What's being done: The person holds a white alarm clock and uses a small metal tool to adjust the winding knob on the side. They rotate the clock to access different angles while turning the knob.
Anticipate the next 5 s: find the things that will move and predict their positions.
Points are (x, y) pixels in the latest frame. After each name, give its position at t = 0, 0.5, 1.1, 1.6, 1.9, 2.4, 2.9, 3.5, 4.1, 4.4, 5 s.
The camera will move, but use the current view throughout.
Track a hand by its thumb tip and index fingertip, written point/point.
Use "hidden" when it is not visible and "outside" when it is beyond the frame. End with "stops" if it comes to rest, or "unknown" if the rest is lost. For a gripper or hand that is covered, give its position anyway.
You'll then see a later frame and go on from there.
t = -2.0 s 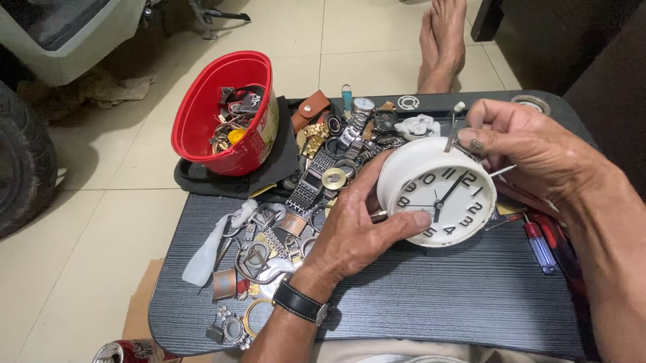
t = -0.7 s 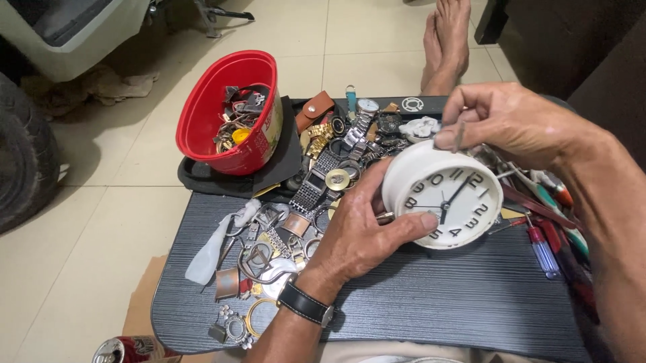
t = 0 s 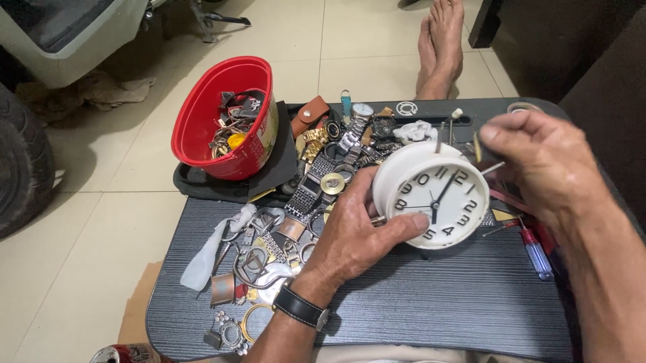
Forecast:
small metal tool: (477, 147) (483, 176) hidden hidden hidden hidden hidden hidden hidden hidden hidden
left hand: (421, 224)/(396, 171) (417, 229)/(393, 163) (429, 230)/(391, 177) (433, 231)/(391, 179) (432, 226)/(380, 149) (433, 225)/(395, 175) stops
right hand: (486, 135)/(485, 130) (494, 179)/(491, 170) (463, 207)/(465, 183) (455, 204)/(475, 164) (442, 201)/(468, 159) (469, 201)/(470, 161) (476, 200)/(473, 177) (475, 203)/(480, 174) (470, 201)/(481, 167) (478, 205)/(482, 173) (469, 202)/(480, 166)

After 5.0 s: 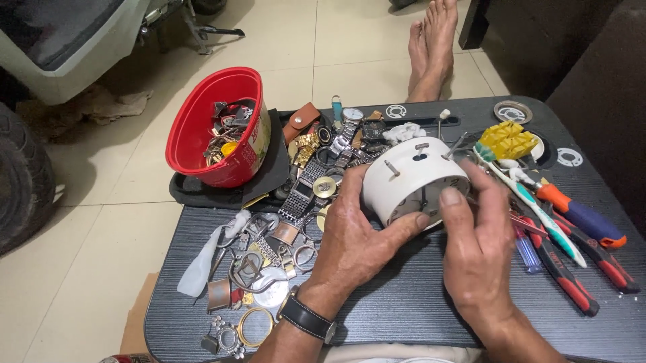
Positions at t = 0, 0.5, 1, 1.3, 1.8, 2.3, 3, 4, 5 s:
right hand: (451, 197)/(462, 163) (448, 193)/(460, 160) (456, 199)/(457, 159) (459, 198)/(459, 160) (451, 205)/(461, 163) (450, 197)/(457, 167) (459, 192)/(459, 172) (448, 207)/(466, 173) (446, 213)/(466, 172)

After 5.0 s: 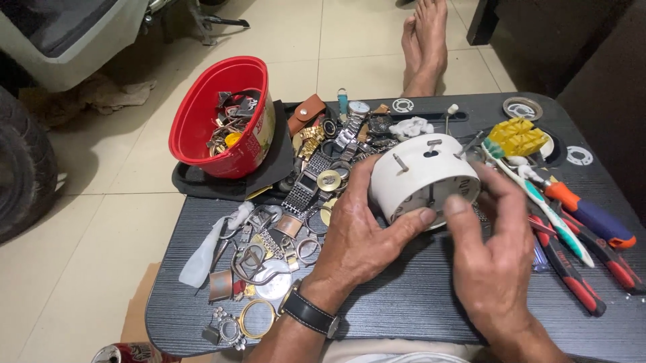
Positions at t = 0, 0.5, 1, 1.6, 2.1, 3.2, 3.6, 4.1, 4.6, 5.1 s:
white alarm clock: (424, 182) (422, 180) (422, 180) (414, 195) (418, 198) (421, 202) (418, 193) (417, 190) (412, 197) (426, 185)
left hand: (426, 219)/(392, 157) (425, 219)/(393, 162) (431, 217)/(393, 161) (391, 179)/(376, 152) (395, 182)/(385, 154) (398, 184)/(391, 156) (394, 173)/(383, 150) (392, 167)/(383, 152) (382, 173)/(390, 180) (431, 228)/(404, 153)
right hand: (454, 207)/(475, 165) (449, 207)/(474, 160) (442, 205)/(456, 164) (465, 196)/(457, 165) (467, 207)/(466, 168) (449, 208)/(466, 174) (454, 223)/(469, 185) (446, 236)/(473, 191) (445, 258)/(464, 203) (457, 206)/(479, 177)

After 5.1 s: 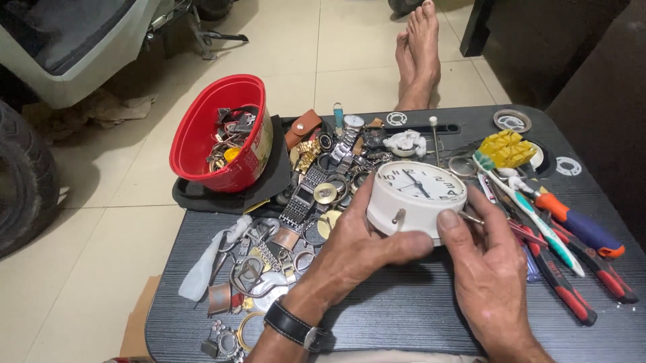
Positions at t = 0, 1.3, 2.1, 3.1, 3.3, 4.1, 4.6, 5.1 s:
white alarm clock: (417, 202) (404, 197) (404, 197) (401, 194) (403, 196) (401, 193) (413, 195) (412, 196)
left hand: (419, 245)/(395, 171) (409, 213)/(391, 180) (412, 218)/(391, 179) (407, 212)/(386, 178) (413, 215)/(388, 177) (411, 216)/(388, 180) (407, 216)/(371, 178) (389, 194)/(364, 176)
right hand: (446, 221)/(468, 192) (431, 243)/(468, 196) (434, 234)/(470, 196) (445, 230)/(474, 175) (438, 219)/(471, 175) (417, 277)/(449, 216) (442, 250)/(467, 207) (440, 242)/(464, 200)

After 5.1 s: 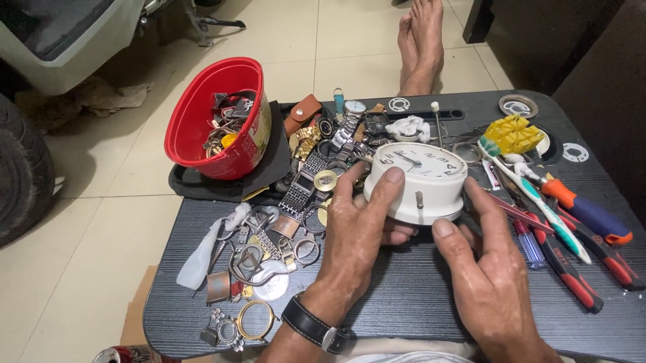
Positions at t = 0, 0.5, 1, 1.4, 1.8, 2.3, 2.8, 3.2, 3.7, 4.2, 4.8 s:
left hand: (393, 179)/(366, 163) (420, 207)/(377, 176) (407, 220)/(396, 160) (419, 214)/(398, 162) (418, 217)/(396, 160) (419, 214)/(401, 163) (414, 213)/(396, 160) stops
right hand: (446, 230)/(470, 186) (469, 213)/(482, 182) (453, 225)/(481, 180) (433, 241)/(465, 190) (430, 245)/(457, 187) (434, 242)/(462, 190) (451, 203)/(467, 175) (434, 235)/(458, 185) (426, 250)/(451, 194) (450, 212)/(474, 180) (442, 227)/(463, 179)

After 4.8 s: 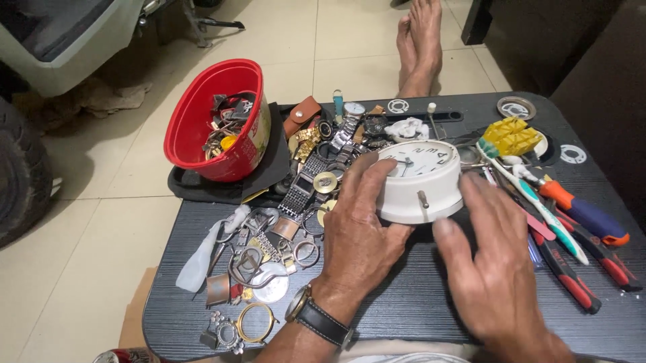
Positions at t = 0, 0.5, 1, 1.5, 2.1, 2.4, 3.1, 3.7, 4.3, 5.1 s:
right hand: (442, 230)/(463, 182) (447, 214)/(466, 179) (434, 252)/(452, 195) (425, 239)/(449, 181) (423, 257)/(451, 199) (449, 211)/(472, 179) (436, 247)/(450, 193) (411, 272)/(426, 216) (462, 207)/(471, 184) (426, 252)/(446, 193)

